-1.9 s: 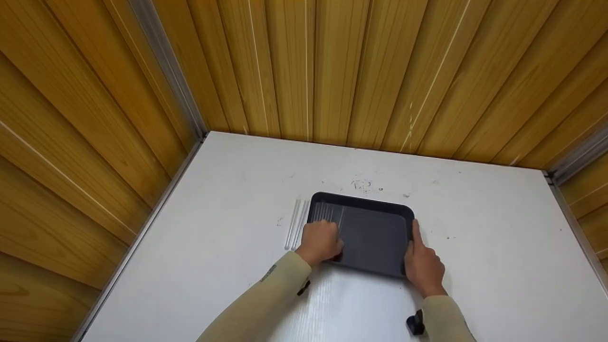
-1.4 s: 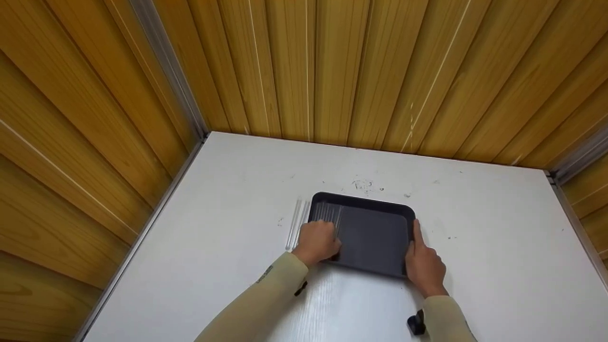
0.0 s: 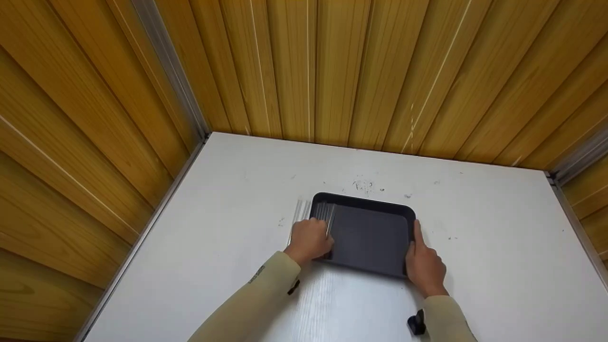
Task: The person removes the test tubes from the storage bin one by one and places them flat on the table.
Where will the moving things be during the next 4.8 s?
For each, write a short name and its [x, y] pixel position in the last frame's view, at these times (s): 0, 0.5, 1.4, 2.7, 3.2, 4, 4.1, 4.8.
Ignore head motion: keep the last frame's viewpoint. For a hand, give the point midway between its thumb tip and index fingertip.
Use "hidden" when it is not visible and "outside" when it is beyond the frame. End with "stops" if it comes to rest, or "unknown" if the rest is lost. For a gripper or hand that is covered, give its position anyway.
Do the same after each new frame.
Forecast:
clear glass test tube: [329, 228] [326, 227] [318, 225] [309, 225] [305, 224] [298, 222] stops
left hand: [328, 240] [326, 239] [322, 240] [312, 235] [309, 234] [301, 232] stops

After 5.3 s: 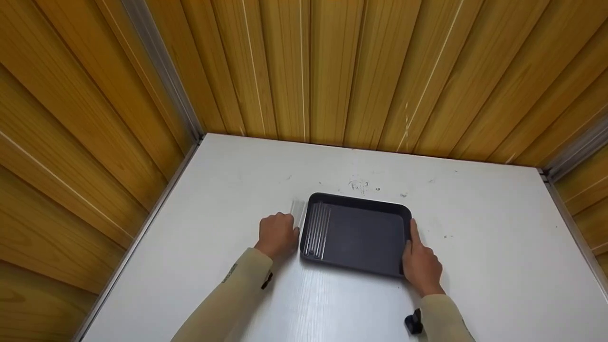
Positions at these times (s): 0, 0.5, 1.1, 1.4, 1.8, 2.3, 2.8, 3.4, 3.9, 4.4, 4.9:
left hand: [298, 232] [299, 231] [304, 228] [307, 227] [311, 230] [317, 233] [322, 237] [327, 241] [329, 241] [332, 243] [333, 245]

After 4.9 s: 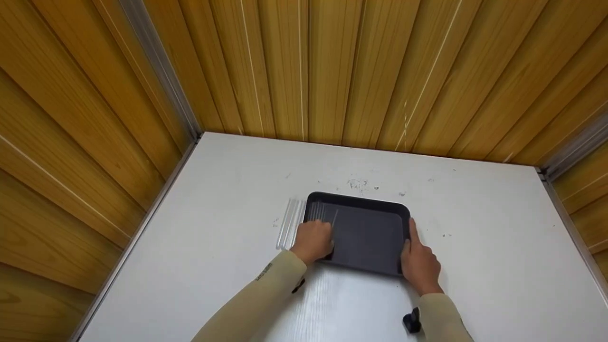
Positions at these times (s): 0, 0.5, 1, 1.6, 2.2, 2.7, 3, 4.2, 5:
clear glass test tube: [330, 231] [331, 230] [329, 229] [324, 227] [319, 225] [313, 221] [311, 220] [299, 220] [287, 223]
left hand: [332, 245] [332, 243] [330, 240] [324, 237] [319, 236] [313, 233] [311, 231] [301, 230] [293, 230]

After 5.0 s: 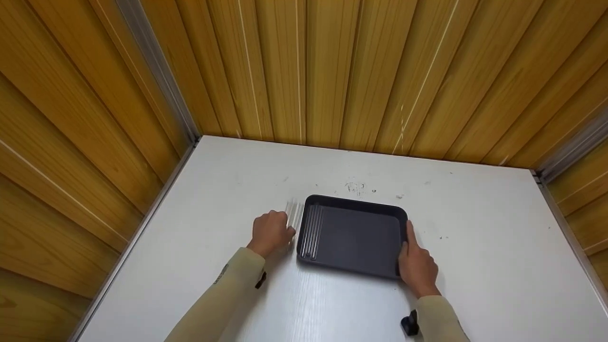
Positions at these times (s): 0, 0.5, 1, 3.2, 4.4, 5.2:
clear glass test tube: [285, 226] [282, 226] [280, 224] [251, 219] stops
left hand: [291, 233] [287, 232] [283, 231] [299, 228] [313, 234] [314, 236]

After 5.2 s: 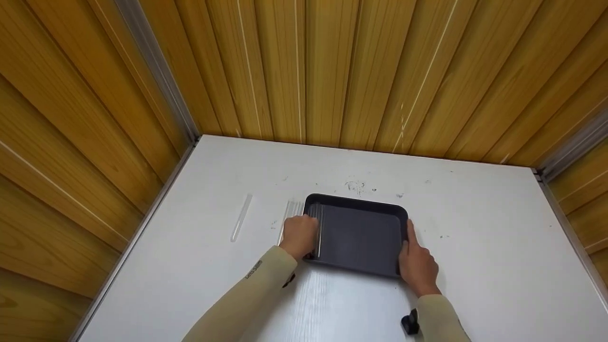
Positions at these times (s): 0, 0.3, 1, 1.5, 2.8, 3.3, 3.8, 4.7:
clear glass test tube: [241, 218] [241, 218] [241, 218] [241, 218] [241, 218] [241, 218] [241, 218] [168, 204]
clear glass test tube: [312, 230] [315, 229] [315, 230] [313, 226] [282, 220] [279, 223] stops
left hand: [314, 235] [316, 238] [317, 240] [318, 238] [283, 226] [279, 230] [261, 218] [181, 218]

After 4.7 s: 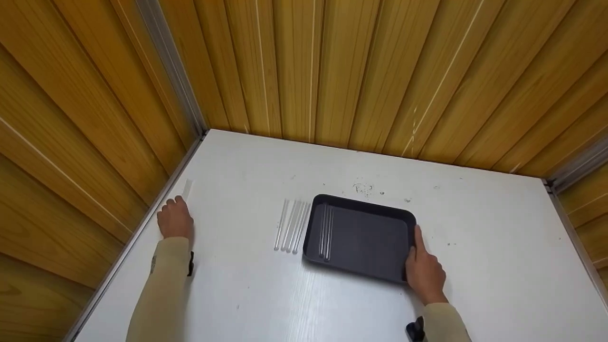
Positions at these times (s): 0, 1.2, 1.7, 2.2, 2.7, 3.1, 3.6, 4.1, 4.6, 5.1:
clear glass test tube: [181, 199] [274, 222] [279, 224] stops
left hand: [186, 212] [274, 229] [284, 230] [284, 228] [285, 225] [300, 225] [321, 227] [326, 238] stops

